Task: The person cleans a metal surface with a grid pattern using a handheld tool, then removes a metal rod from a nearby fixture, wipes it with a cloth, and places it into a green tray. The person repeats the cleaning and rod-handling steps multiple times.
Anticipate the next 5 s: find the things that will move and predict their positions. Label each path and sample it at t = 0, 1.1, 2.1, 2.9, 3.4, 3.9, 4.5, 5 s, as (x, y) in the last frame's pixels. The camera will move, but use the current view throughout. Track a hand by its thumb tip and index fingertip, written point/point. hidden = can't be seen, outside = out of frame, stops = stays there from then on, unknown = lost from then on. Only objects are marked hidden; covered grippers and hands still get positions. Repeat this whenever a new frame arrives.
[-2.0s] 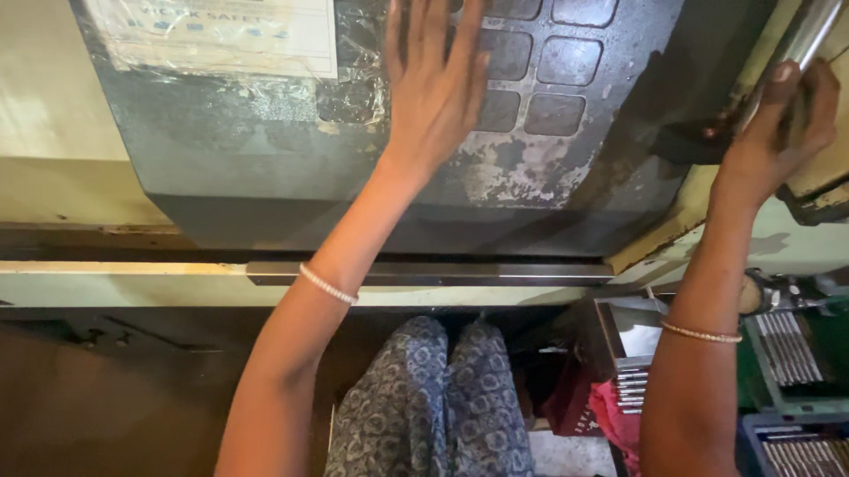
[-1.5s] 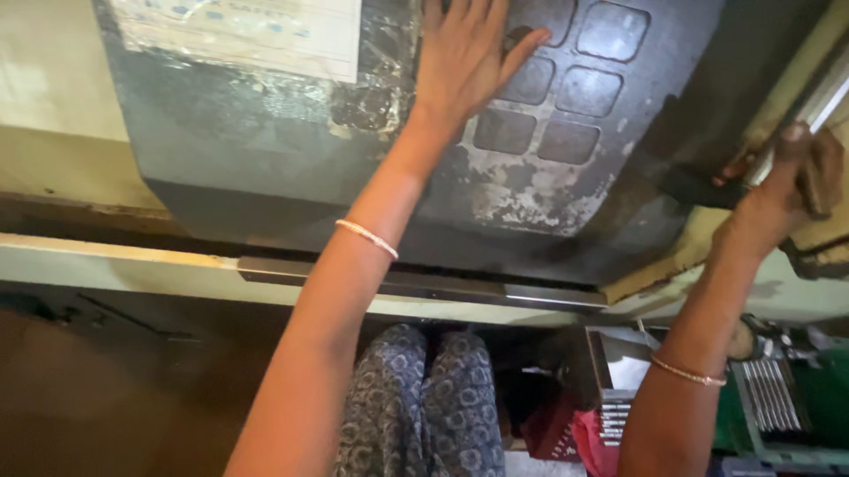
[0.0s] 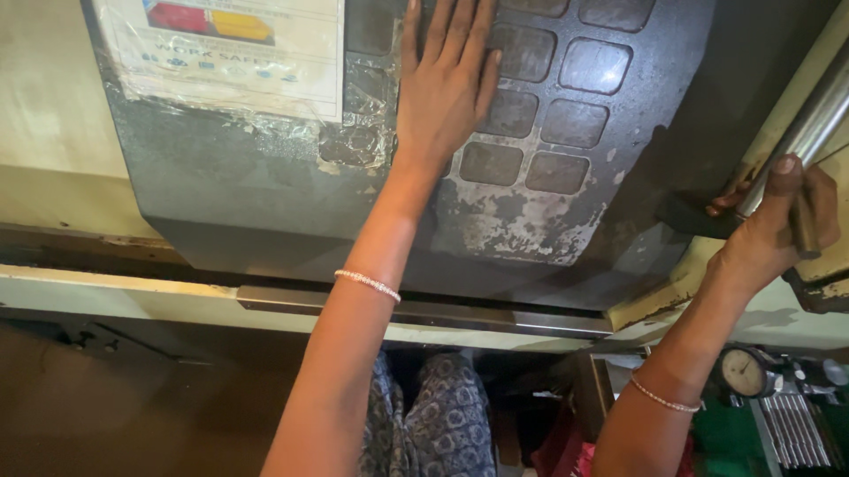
dull steel rod: (803, 223) (821, 219) (821, 217) (823, 214) (825, 213) (829, 216) (818, 218) (821, 218)
left hand: (494, 52)/outside (494, 52)/(485, 9) (493, 53)/(487, 16) (495, 56)/(490, 17) (464, 70)/(474, 4) (470, 71)/(473, 7) (502, 53)/(483, 13) (504, 55)/(485, 15)
right hand: (780, 168)/(768, 184) (799, 160)/(787, 162) (794, 159)/(788, 159) (802, 157)/(787, 160) (803, 159)/(788, 160) (808, 158)/(790, 158) (793, 161)/(783, 161) (797, 161)/(788, 159)

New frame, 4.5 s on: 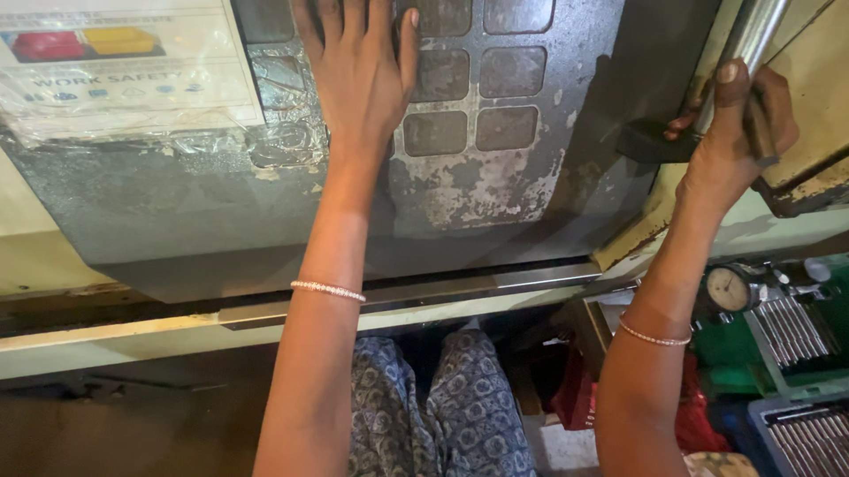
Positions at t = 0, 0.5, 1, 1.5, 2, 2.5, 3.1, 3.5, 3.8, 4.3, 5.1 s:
dull steel rod: (760, 133) (763, 132) (766, 130) (766, 132) (767, 125) stops
left hand: (411, 12)/outside (414, 14)/outside (412, 18)/outside (418, 15)/outside (465, 53)/outside (499, 89)/(497, 27) (513, 126)/(490, 132) (505, 123)/(515, 92) (511, 118)/(529, 66) (513, 125)/(520, 61) (509, 123)/(513, 63)
right hand: (728, 77)/(720, 79) (732, 76)/(724, 76) (741, 69)/(734, 68) (742, 72)/(733, 74) (748, 71)/(742, 64) (751, 72)/(744, 68) (757, 69)/(748, 64) (761, 67)/(750, 62) (757, 66)/(748, 60) (752, 64)/(743, 60) (754, 62)/(739, 62)

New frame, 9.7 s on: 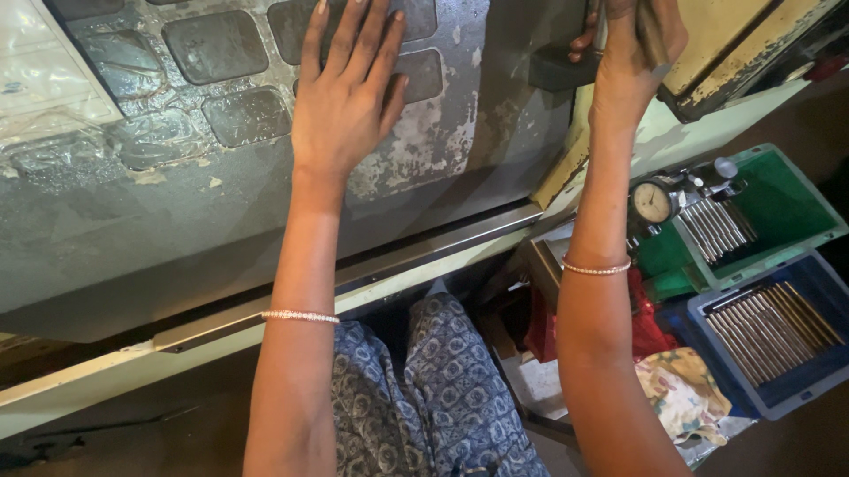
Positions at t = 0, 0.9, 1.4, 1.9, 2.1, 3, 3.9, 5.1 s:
right hand: outside outside outside outside outside outside outside/(615, 7) outside/(615, 8)

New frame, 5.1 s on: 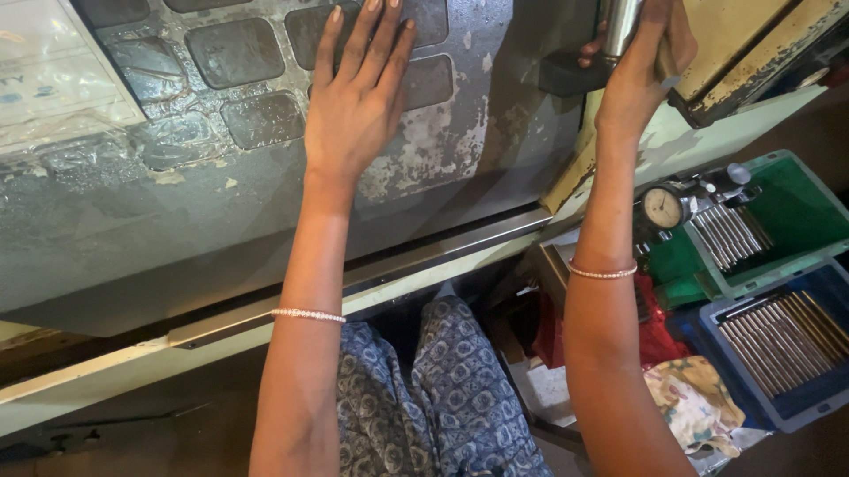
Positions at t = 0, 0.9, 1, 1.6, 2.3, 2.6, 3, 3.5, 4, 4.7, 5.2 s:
gray sliding machine door with grid window: (264, 119) (264, 119) (264, 119) (264, 119) (264, 119) (212, 137) (12, 160) outside outside outside outside
dull steel rod: (666, 58) (662, 59) (660, 60) (661, 58) (668, 43) (606, 73) (466, 123) (381, 98) (275, 77) (278, 70) (245, 56)
shiny machined steel rod: hidden hidden hidden hidden hidden hidden hidden (237, 38) (237, 38) (263, 20) (262, 8)
left hand: (392, 78)/(404, 28) (353, 67)/outside (365, 54)/outside (386, 56)/outside (385, 65)/(368, 1) (379, 21)/outside outside outside outside outside outside
right hand: (668, 2)/(626, 12) (665, 3)/(628, 10) (665, 3)/(626, 12) (665, 1)/(628, 11) outside/(632, 4) (601, 21)/(592, 7) (445, 81)/(456, 69) (398, 61)/(377, 81) (253, 59)/(252, 78) (284, 22)/(264, 33) (249, 28)/(244, 53)

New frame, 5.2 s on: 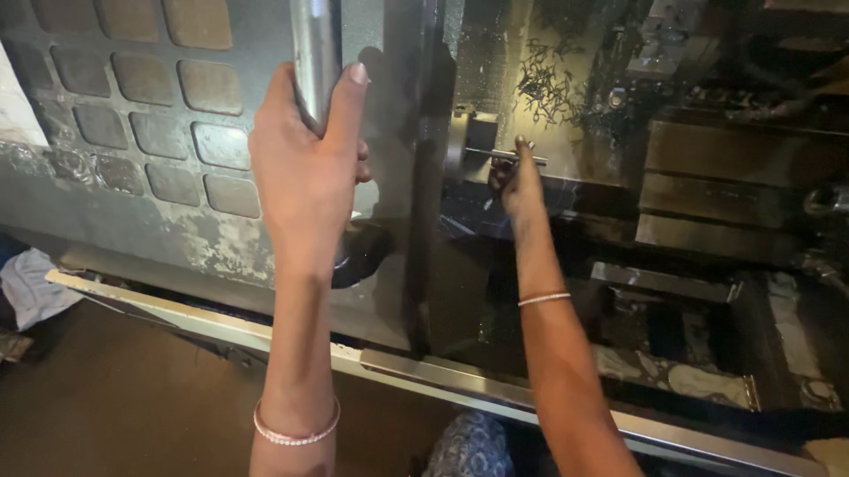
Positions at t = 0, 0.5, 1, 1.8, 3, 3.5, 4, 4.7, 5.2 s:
gray sliding machine door with grid window: (170, 176) (169, 174) (170, 176) (181, 175) hidden hidden (382, 207) (474, 229) (516, 250)
dull steel rod: (504, 155) (499, 154) (495, 156) (495, 160) (485, 143) (485, 143) hidden hidden hidden
shiny machined steel rod: (527, 147) (530, 159) (537, 159) (541, 164) outside outside outside outside outside
left hand: (356, 68)/(346, 88) (357, 70)/(348, 86) (368, 59)/(355, 70) (374, 71)/(353, 75) unknown
right hand: (519, 135)/(505, 149) (524, 160)/(534, 162) (519, 159)/(528, 162) (519, 163)/(529, 162) outside outside outside outside outside

